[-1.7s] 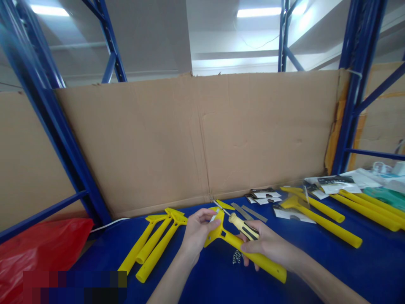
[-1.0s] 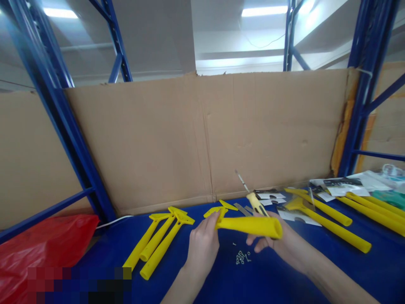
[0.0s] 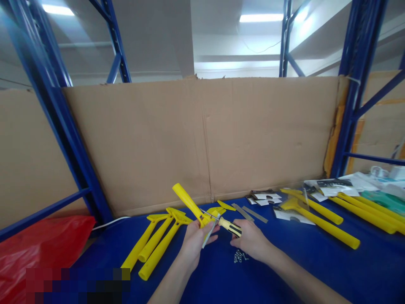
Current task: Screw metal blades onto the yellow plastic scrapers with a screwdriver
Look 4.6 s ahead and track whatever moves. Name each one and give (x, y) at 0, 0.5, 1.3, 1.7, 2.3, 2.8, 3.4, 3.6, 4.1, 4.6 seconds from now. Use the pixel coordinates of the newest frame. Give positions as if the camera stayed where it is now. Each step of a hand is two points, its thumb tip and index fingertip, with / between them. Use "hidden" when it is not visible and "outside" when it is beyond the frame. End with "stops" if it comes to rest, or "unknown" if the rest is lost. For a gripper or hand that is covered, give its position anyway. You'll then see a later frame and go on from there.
yellow and black screwdriver: (227, 225) (239, 206) (229, 212) (226, 215) (230, 212) (249, 235) (246, 231) (244, 232) (243, 230) (243, 229)
yellow plastic scraper: (194, 209) (199, 211) (204, 212) (204, 211) (202, 211) (195, 211) (197, 208) stops
left hand: (215, 220)/(215, 218) (223, 225)/(222, 221) (231, 228)/(229, 223) (229, 230)/(229, 224) (226, 227)/(227, 223) (215, 223)/(214, 219) stops
right hand: (235, 243)/(234, 237) (231, 223)/(236, 220) (226, 223)/(229, 223) (227, 223)/(226, 223) (226, 220)/(232, 222) (254, 240)/(251, 236) (253, 236)/(245, 227) (250, 235)/(250, 211) (254, 224)/(250, 217) (253, 222)/(255, 204)

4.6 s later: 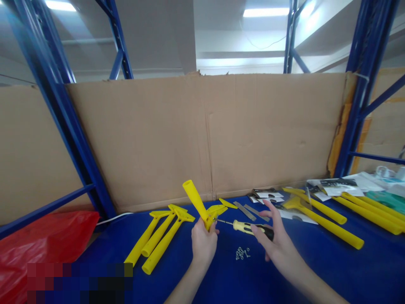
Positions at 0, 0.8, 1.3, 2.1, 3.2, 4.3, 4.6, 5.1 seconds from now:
yellow and black screwdriver: (244, 227) (246, 226) (246, 228) (245, 229) (247, 228) (247, 230) (245, 226) (245, 240)
right hand: (254, 220)/(257, 202) (257, 220)/(253, 214) (258, 223)/(256, 212) (257, 221)/(262, 202) (259, 223)/(257, 212) (259, 222)/(251, 218) (256, 227)/(253, 215) (250, 253)/(242, 239)

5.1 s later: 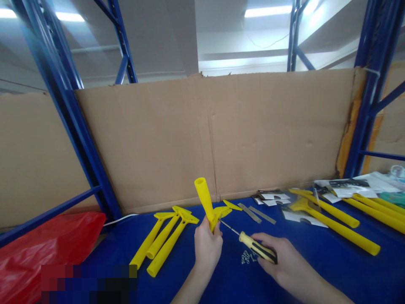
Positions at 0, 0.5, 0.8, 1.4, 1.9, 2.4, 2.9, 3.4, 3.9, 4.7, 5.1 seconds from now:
yellow and black screwdriver: (250, 242) (263, 220) (263, 224) (296, 212) (264, 231) (256, 235) (256, 222) (268, 240) stops
yellow plastic scraper: (208, 203) (243, 229) (257, 237) (286, 201) (300, 220) stops
yellow plastic scraper: (171, 241) (171, 241) (171, 241) (174, 235) (200, 241) (208, 246) (204, 259) (198, 251) (206, 248) (215, 245) (220, 249)
metal scraper blade: (250, 213) (250, 213) (250, 213) (250, 213) (250, 213) (250, 213) (250, 213) (250, 213) (247, 208) (231, 206) (227, 210)
left hand: (216, 222)/(218, 220) (207, 222)/(216, 208) (212, 218)/(215, 204) (183, 221)/(184, 221) (207, 212)/(205, 217) (212, 219)/(213, 221) (217, 228)/(213, 226) (203, 219)/(204, 227) (209, 218)/(214, 222) (219, 219)/(218, 216) (225, 225)/(219, 215)
right hand: (256, 257)/(247, 241) (263, 227)/(259, 232) (260, 233)/(252, 221) (306, 217)/(297, 214) (255, 238)/(258, 240) (255, 245)/(252, 246) (254, 227)/(252, 231) (254, 210)/(256, 213) (257, 211)/(255, 215) (238, 209)/(237, 208) (233, 210)/(230, 211)

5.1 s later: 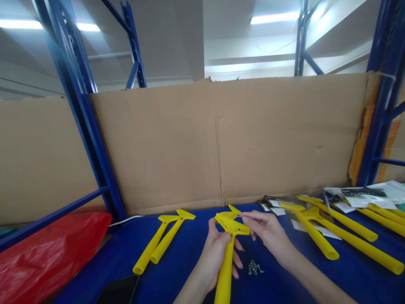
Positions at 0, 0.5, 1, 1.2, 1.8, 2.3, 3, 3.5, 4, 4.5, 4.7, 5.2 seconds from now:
yellow plastic scraper: (227, 258) (230, 257) (229, 260) (231, 260) (262, 256) (266, 253) (258, 258) (255, 262) (249, 263) (254, 263) (255, 264) (259, 259)
metal scraper blade: (235, 216) (233, 221) (232, 223) (229, 222) (247, 211) (251, 209) (240, 218) (235, 223) (230, 230) (244, 222) (244, 220) (242, 215)
yellow plastic clamp plate: (227, 220) (227, 220) (227, 220) (227, 220) (227, 220) (228, 225) (220, 223) (211, 221) (226, 220) (234, 223) (235, 222) (241, 221)
left hand: (231, 232)/(225, 220) (231, 225)/(226, 222) (223, 212)/(223, 226) (220, 212)/(222, 223) (221, 213)/(225, 221) (225, 229)/(228, 229) (209, 236)/(216, 225) (216, 209)/(209, 193) (224, 214)/(214, 210) (234, 224)/(235, 219) (236, 225)/(236, 219) (235, 234)/(241, 215)
right hand: (240, 217)/(236, 217) (239, 224)/(234, 218) (233, 225)/(236, 229) (232, 221)/(228, 237) (247, 213)/(243, 226) (250, 211)/(247, 222) (241, 217)/(239, 234) (238, 222)/(236, 241) (235, 226)/(231, 245) (240, 225)/(235, 242) (244, 221)/(235, 243) (239, 220)/(239, 235)

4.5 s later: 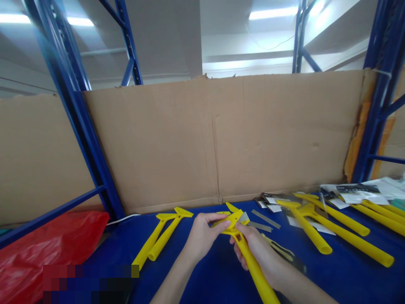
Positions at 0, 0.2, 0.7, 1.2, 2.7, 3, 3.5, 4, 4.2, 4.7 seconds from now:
yellow plastic scraper: (250, 259) (250, 259) (255, 255) (255, 263) (256, 259) (258, 256) (270, 250) (216, 196) (217, 198) (216, 200)
metal scraper blade: (240, 220) (241, 218) (239, 212) (229, 223) (234, 215) (232, 216) (229, 219) (226, 223) stops
yellow plastic clamp plate: (230, 220) (232, 219) (238, 218) (235, 226) (236, 220) (234, 221) (241, 217) hidden hidden hidden
left hand: (231, 222)/(232, 217) (232, 223)/(233, 216) (231, 231)/(238, 213) (232, 224)/(226, 209) (228, 227)/(225, 225) (229, 225)/(227, 215) (225, 229)/(234, 222) (226, 223)/(222, 223) (226, 223)/(223, 223) (225, 227)/(225, 224)
right hand: (237, 222)/(231, 239) (241, 218)/(231, 239) (235, 217)/(235, 232) (233, 229)/(232, 239) (234, 226)/(233, 235) (234, 223)/(234, 234) (239, 214)/(237, 231) (252, 253)/(252, 255) (254, 260)/(254, 263) (250, 250)/(249, 253)

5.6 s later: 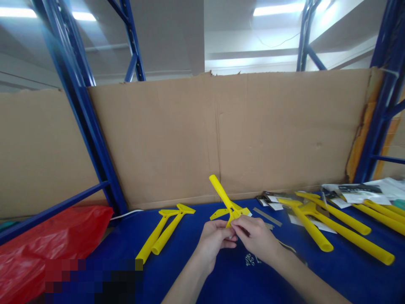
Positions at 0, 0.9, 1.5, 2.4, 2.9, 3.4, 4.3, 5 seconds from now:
yellow and black screwdriver: hidden hidden (274, 242) (263, 240) (257, 235) (258, 231) stops
metal scraper blade: (244, 212) (237, 217) (233, 220) hidden hidden hidden hidden hidden
left hand: (237, 232)/(238, 229) (242, 228)/(236, 228) (226, 226)/(227, 224) (232, 229)/(231, 227) (232, 228)/(229, 228) (233, 228)/(228, 229) (228, 227)/(225, 229) (225, 228)/(224, 228)
right hand: (233, 225)/(230, 234) (234, 225)/(241, 227) (281, 247)/(276, 239) (274, 246)/(264, 236) (270, 243)/(264, 224) (270, 229)/(269, 212) stops

